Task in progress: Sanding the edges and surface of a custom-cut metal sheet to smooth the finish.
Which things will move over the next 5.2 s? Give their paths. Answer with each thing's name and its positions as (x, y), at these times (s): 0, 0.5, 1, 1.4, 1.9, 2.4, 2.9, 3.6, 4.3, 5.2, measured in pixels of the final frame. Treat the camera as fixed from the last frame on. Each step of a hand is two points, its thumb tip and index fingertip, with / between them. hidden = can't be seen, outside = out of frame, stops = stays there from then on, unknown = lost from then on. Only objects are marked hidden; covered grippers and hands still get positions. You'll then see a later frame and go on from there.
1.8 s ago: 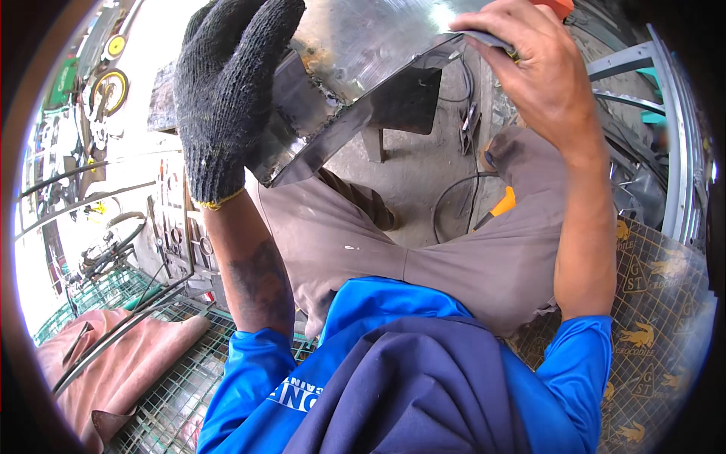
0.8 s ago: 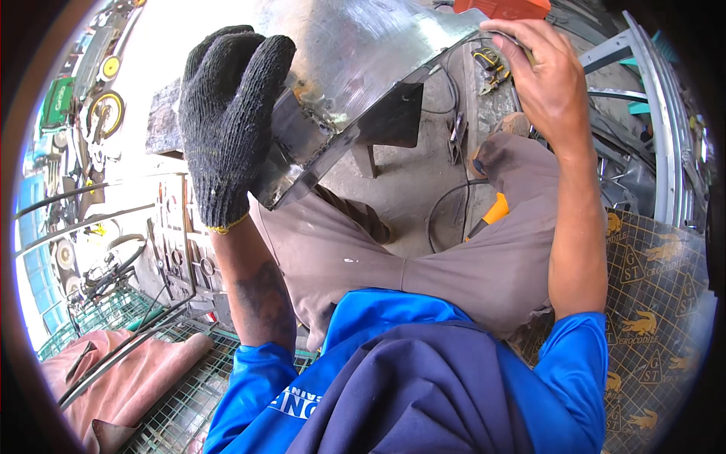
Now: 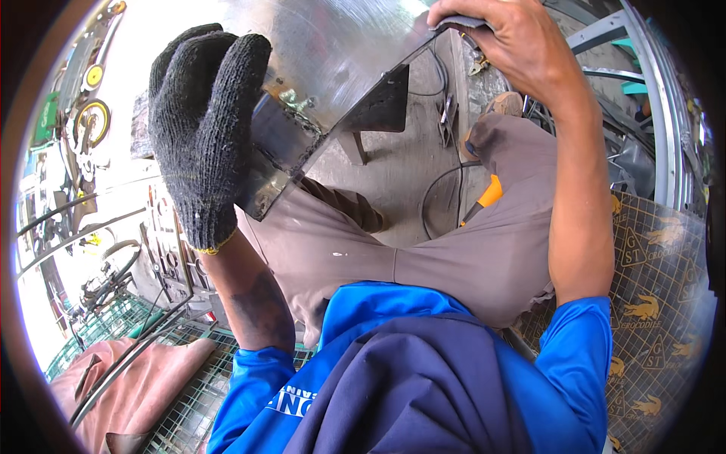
cut metal sheet with welded flange: (320, 68) (325, 67) (324, 64) (319, 62) (316, 62) (318, 56) (316, 56) (311, 53) (325, 56) (318, 54)
folded dark sandpaper: (459, 23) (447, 28) (455, 19) (443, 24) (434, 18) (431, 16) (436, 17) (427, 10) (447, 27) (436, 29)
left hand: (262, 53)/(237, 48) (251, 62)/(236, 49) (250, 58)/(236, 49) (239, 67)/(230, 43) (219, 77)/(229, 41) (212, 81)/(221, 39) (214, 82)/(223, 37) (214, 78)/(219, 36) (245, 54)/(233, 50) (244, 53)/(236, 50)
right hand: (459, 27)/(442, 17) (449, 26)/(431, 21) (447, 20)/(431, 13) (442, 23)/(422, 18) (438, 23)/(410, 7) (432, 23)/(405, 9) (433, 21)/(410, 9) (420, 18)/(409, 4) (455, 29)/(430, 19) (453, 31)/(425, 18)

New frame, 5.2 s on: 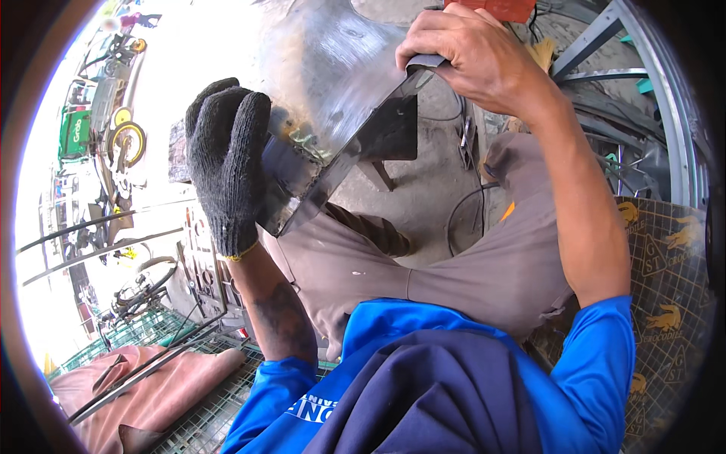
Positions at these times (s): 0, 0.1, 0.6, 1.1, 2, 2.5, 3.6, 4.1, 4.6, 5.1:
folded dark sandpaper: (425, 61) (436, 47) (434, 52) (430, 63) (433, 67) (434, 76) (431, 76) (458, 35) (425, 65) (452, 36)
right hand: (441, 60)/(414, 53) (447, 47)/(421, 36) (444, 53)/(415, 44) (440, 62)/(413, 55) (441, 65)/(413, 59) (439, 66)/(413, 60) (447, 76)/(416, 70) (468, 41)/(453, 29) (441, 57)/(415, 49) (444, 42)/(440, 26)

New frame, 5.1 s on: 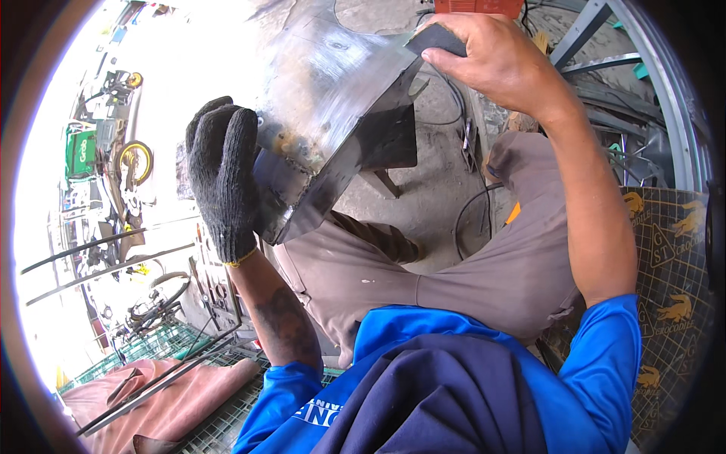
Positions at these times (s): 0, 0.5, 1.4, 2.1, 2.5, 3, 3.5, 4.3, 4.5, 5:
cut metal sheet with welded flange: (320, 111) (319, 113) (318, 107) (311, 95) (311, 109) (315, 113) (306, 108) (297, 107) (293, 109) (302, 105)
folded dark sandpaper: (436, 42) (402, 67) (341, 132) (326, 127) (362, 41) (366, 62) (334, 125) (331, 106) (332, 90) (356, 59)
left hand: (248, 122)/(243, 114) (259, 124)/(249, 114) (256, 118)/(250, 113) (265, 117)/(255, 114) (266, 118)/(254, 116) (277, 125)/(261, 123) (272, 120)/(259, 117) (270, 133)/(263, 126) (280, 139)/(262, 133) (274, 136)/(258, 129)
right hand: (428, 49)/(423, 33) (408, 75)/(404, 57) (353, 134)/(349, 119) (329, 140)/(324, 117) (369, 57)/(370, 39) (373, 71)/(376, 54) (343, 130)/(339, 101) (338, 123)/(331, 94) (337, 110)/(331, 81) (353, 74)/(361, 47)

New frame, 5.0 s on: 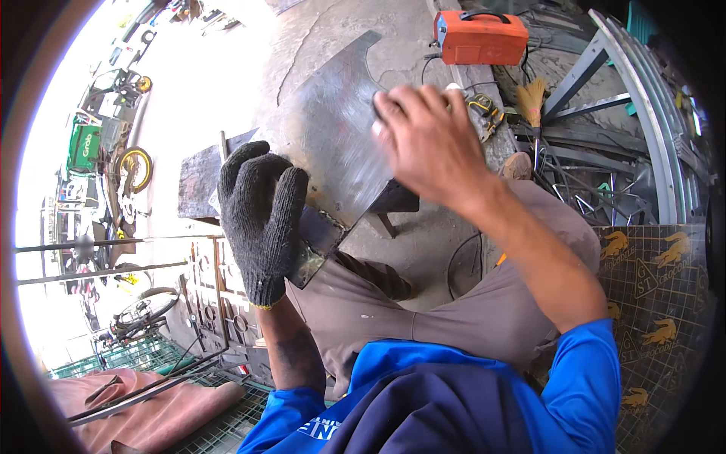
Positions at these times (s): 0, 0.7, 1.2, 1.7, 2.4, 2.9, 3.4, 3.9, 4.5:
cut metal sheet with welded flange: (329, 150) (335, 148) (326, 149) (319, 151) (309, 155) (313, 152) (316, 154) stops
folded dark sandpaper: (380, 110) (410, 128) (417, 112) (334, 206) (319, 193) (331, 184) (351, 201) (343, 202) (352, 199)
left hand: (301, 176)/(285, 166) (287, 164)/(279, 158) (276, 156)/(273, 151) (263, 155)/(256, 134) (257, 151)/(256, 134) (260, 135)/(260, 126) (261, 133)/(262, 125) (263, 135)/(264, 127) (265, 129)/(264, 121)
right hand: (377, 125)/(385, 98) (418, 147)/(410, 123) (420, 132)/(415, 104) (342, 223)/(330, 193) (339, 204)/(320, 176) (347, 196)/(330, 168) (370, 219)/(350, 186) (364, 223)/(343, 192) (372, 216)/(348, 186)

